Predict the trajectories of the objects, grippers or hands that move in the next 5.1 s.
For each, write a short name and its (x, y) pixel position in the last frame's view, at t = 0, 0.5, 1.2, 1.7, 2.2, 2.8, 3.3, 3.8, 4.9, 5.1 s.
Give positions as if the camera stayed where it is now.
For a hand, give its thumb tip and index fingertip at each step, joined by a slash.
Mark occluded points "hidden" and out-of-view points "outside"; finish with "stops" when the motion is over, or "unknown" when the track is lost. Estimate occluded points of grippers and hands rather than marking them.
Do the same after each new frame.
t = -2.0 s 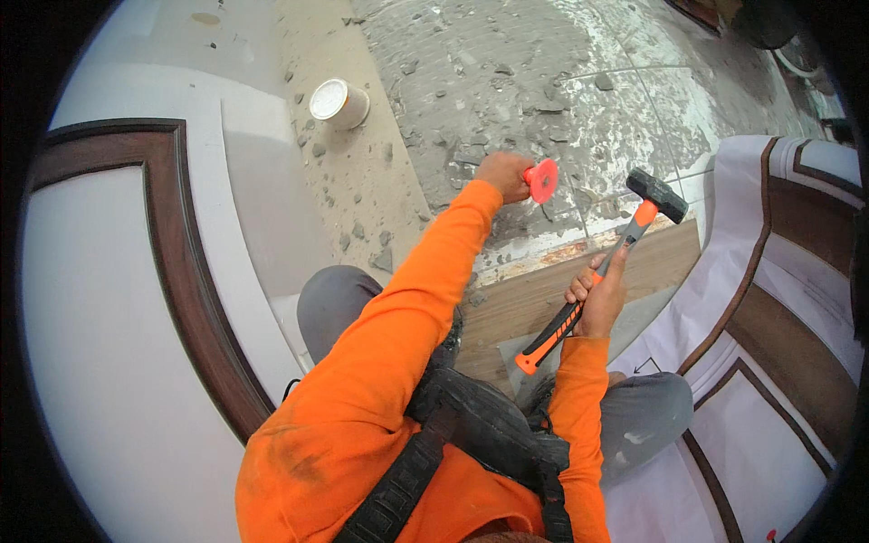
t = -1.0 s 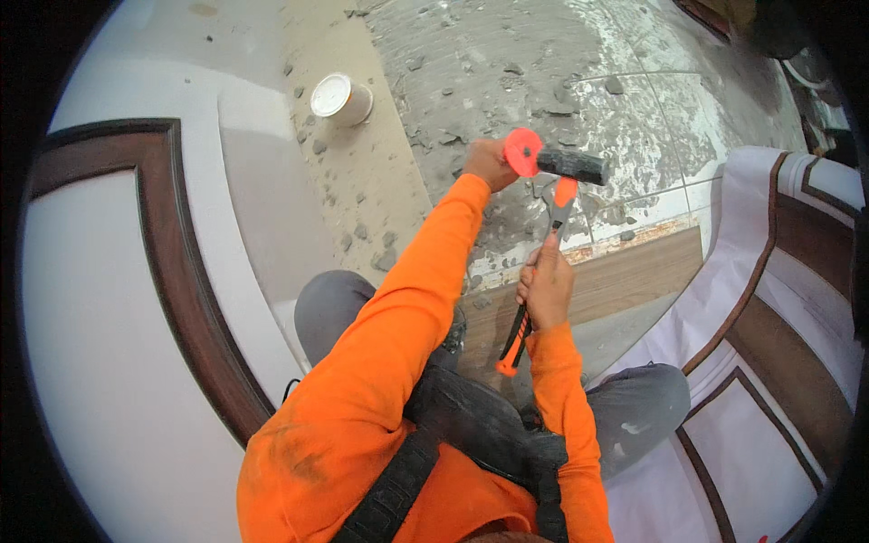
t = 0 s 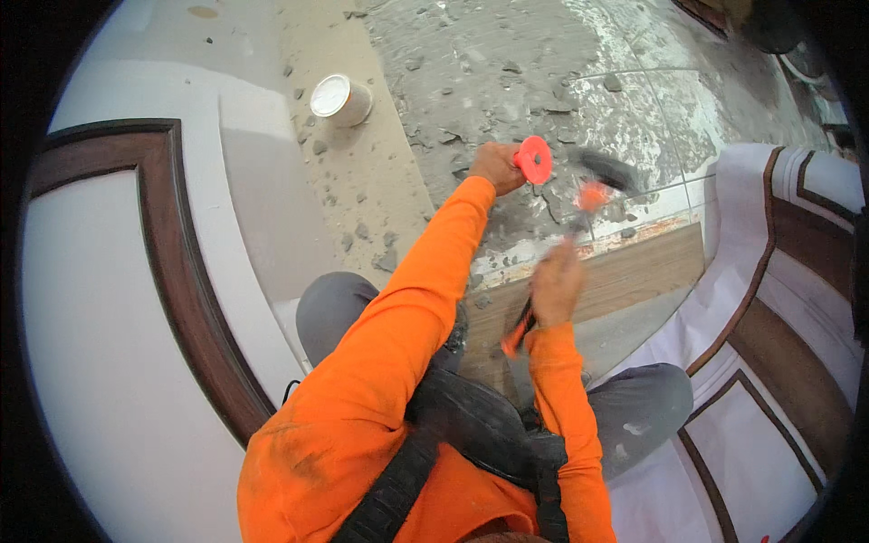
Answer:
chisel with red hand guard: (523, 160) (521, 161) (507, 161) (502, 151) (506, 155) (506, 162) (505, 170) (499, 161) (414, 132) (431, 133)
sledgehammer with orange and gray handle: (570, 236) (568, 237) (545, 229) (539, 228) (582, 240) (693, 277) (589, 236) (612, 257) (674, 412) (673, 417)
left hand: (534, 168)/(525, 159) (532, 169)/(524, 161) (522, 161)/(512, 153) (520, 159)/(512, 152) (514, 160)/(507, 153) (515, 169)/(508, 160) (515, 174)/(504, 168) (504, 167)/(495, 160) (448, 130)/(437, 137) (456, 141)/(451, 135)
right hand: (561, 237)/(548, 253) (577, 238)/(554, 256) (556, 228)/(536, 253) (542, 234)/(528, 259) (570, 244)/(556, 255) (711, 287)/(660, 273) (590, 238)/(561, 259) (610, 253)/(592, 279) (676, 418)/(663, 419) (675, 420)/(663, 420)

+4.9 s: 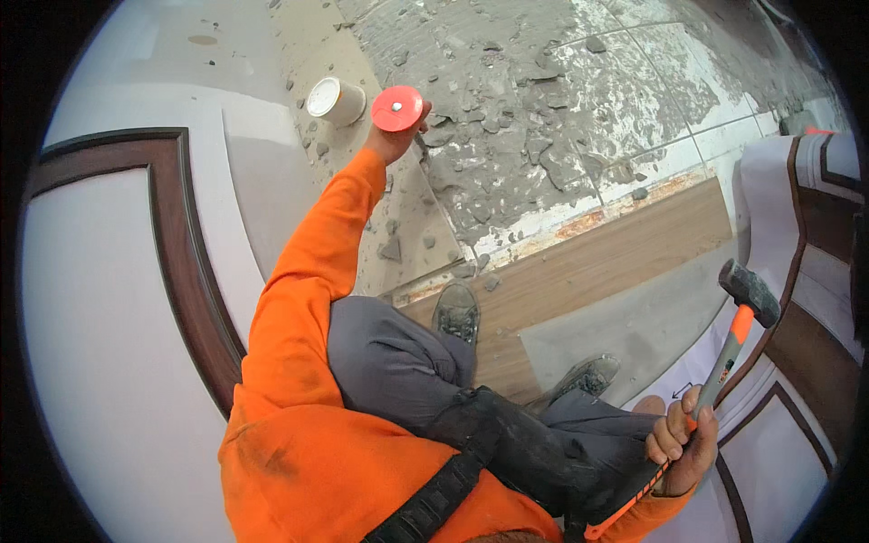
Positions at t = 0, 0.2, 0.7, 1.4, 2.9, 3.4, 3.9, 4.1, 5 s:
chisel with red hand guard: (401, 113) (419, 113) (489, 94) (406, 80) (390, 136) (389, 123) (502, 249) (493, 239) (453, 250)
sledgehammer with orange and gray handle: (706, 394) (705, 401) (696, 385) (699, 381) (695, 412) (692, 407) (733, 405) (726, 354) (524, 297)
left hand: (432, 106)/(425, 116) (444, 117)/(440, 113) (494, 103)/(479, 102) (418, 80)/(408, 69) (407, 115)/(415, 137) (413, 113)/(418, 127) (506, 251)/(507, 236) (494, 240)/(494, 224) (462, 257)/(463, 234)
right hand: (709, 402)/(692, 403) (708, 406)/(693, 406) (697, 397)/(681, 401) (700, 393)/(684, 397) (698, 420)/(683, 422) (699, 413)/(681, 416) (723, 406)/(706, 404) (707, 348)/(704, 346) (520, 317)/(549, 285)

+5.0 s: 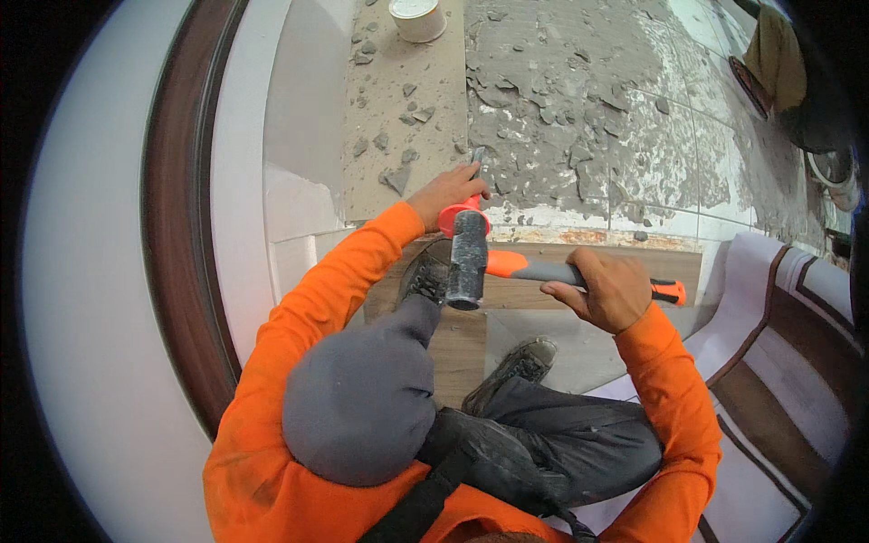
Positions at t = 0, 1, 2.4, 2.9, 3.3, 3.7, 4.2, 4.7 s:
chisel with red hand guard: (467, 206) (479, 221) (468, 180) (491, 209) (495, 199) (493, 199) (500, 181) (498, 176)
sledgehammer with orange and gray handle: (557, 273) (560, 306) (557, 291) (566, 299) (567, 298) (554, 294) (562, 283) (570, 250)
left hand: (472, 217)/(485, 196) (477, 229)/(486, 216) (474, 196)/(481, 181) (496, 218)/(502, 205) (501, 212)/(508, 194) (499, 208)/(506, 192) (509, 197)/(513, 182) (503, 193)/(507, 180)
right hand: (548, 291)/(582, 272) (548, 325)/(581, 305) (546, 307)/(581, 298) (554, 314)/(591, 304) (552, 317)/(588, 300) (542, 314)/(580, 296) (551, 283)/(582, 270) (554, 267)/(585, 261)

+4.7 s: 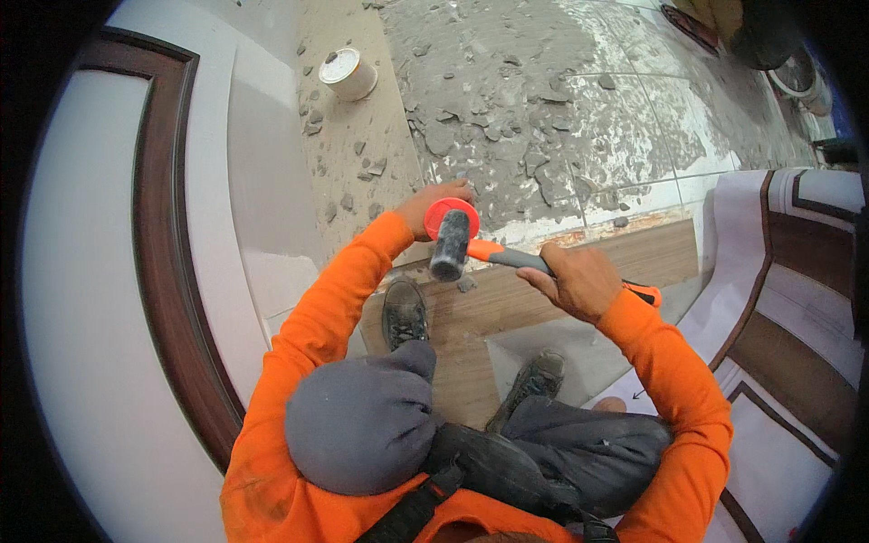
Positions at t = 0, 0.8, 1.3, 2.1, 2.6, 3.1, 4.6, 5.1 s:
chisel with red hand guard: (454, 209) (449, 246) (472, 288) (472, 247) (466, 251) (458, 255) (448, 244) (451, 226)
sledgehammer with orange and gray handle: (534, 263) (534, 309) (557, 324) (551, 303) (539, 328) (538, 340) (520, 329) (530, 278)
left hand: (463, 224)/(463, 210) (455, 263)/(458, 245) (479, 303)/(482, 291) (478, 264)/(479, 248) (474, 260)/(476, 246) (469, 271)/(469, 250) (459, 252)/(457, 236) (464, 241)/(461, 224)
right hand: (520, 284)/(553, 269) (525, 332)/(561, 309) (546, 344)/(583, 321) (539, 330)/(574, 312) (531, 349)/(563, 323) (532, 362)/(565, 335) (515, 352)/(553, 324) (514, 304)/(543, 288)

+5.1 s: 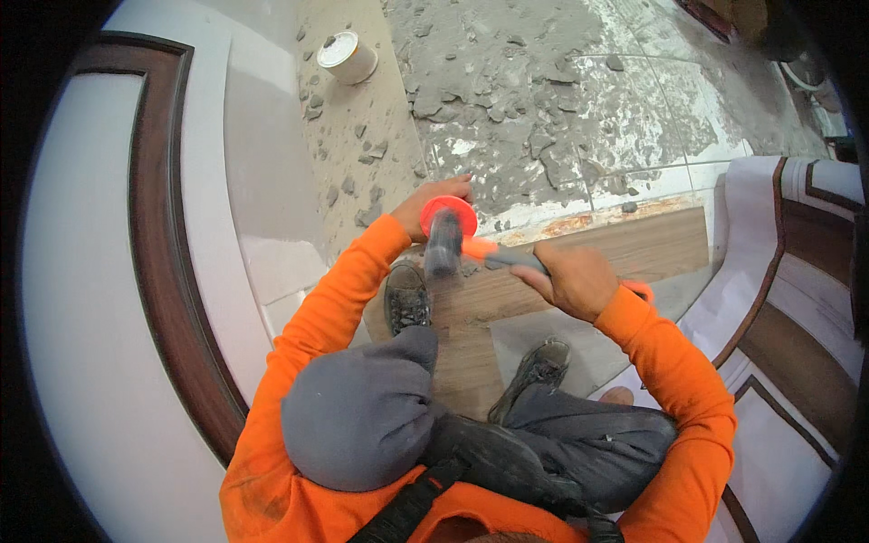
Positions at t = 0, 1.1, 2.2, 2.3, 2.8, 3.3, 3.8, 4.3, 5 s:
chisel with red hand guard: (451, 209) (415, 202) (533, 210) (547, 213) (345, 201) (276, 221) (526, 144) (515, 121) (528, 191)
sledgehammer with orange and gray handle: (531, 263) (561, 263) (630, 282) (632, 281) (626, 188) (619, 175) (613, 214) (637, 341) (688, 376)
left hand: (464, 225)/(462, 208) (445, 204)/(443, 190) (532, 221)/(538, 206) (548, 227)/(553, 210) (373, 196)/(376, 186) (299, 195)/(309, 199) (536, 154)/(541, 142) (517, 126)/(520, 115) (520, 204)/(540, 197)
right hand: (514, 290)/(545, 273) (553, 276)/(578, 273) (630, 298)/(643, 297) (635, 296)/(648, 294) (635, 201)/(637, 197) (620, 184)/(619, 178) (620, 236)/(625, 230) (632, 363)/(647, 355) (674, 400)/(712, 369)

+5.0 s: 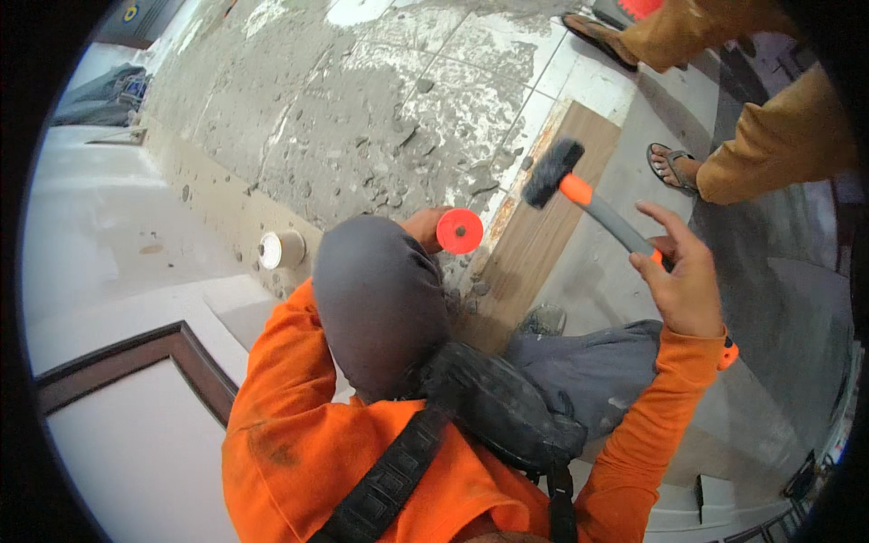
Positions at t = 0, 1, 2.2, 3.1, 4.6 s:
chisel with red hand guard: (455, 229) (488, 211) stops
sledgehammer with orange and gray handle: (631, 240) (533, 262) (530, 251) (520, 255) (520, 252)
left hand: (458, 242)/(466, 225) (494, 219)/(494, 206) (499, 214)/(494, 208) (499, 216)/(501, 204) (499, 214)/(499, 201)
right hand: (637, 265)/(645, 216) (534, 264)/(523, 280) (539, 252)/(524, 274) (527, 257)/(513, 281) (532, 253)/(516, 281)

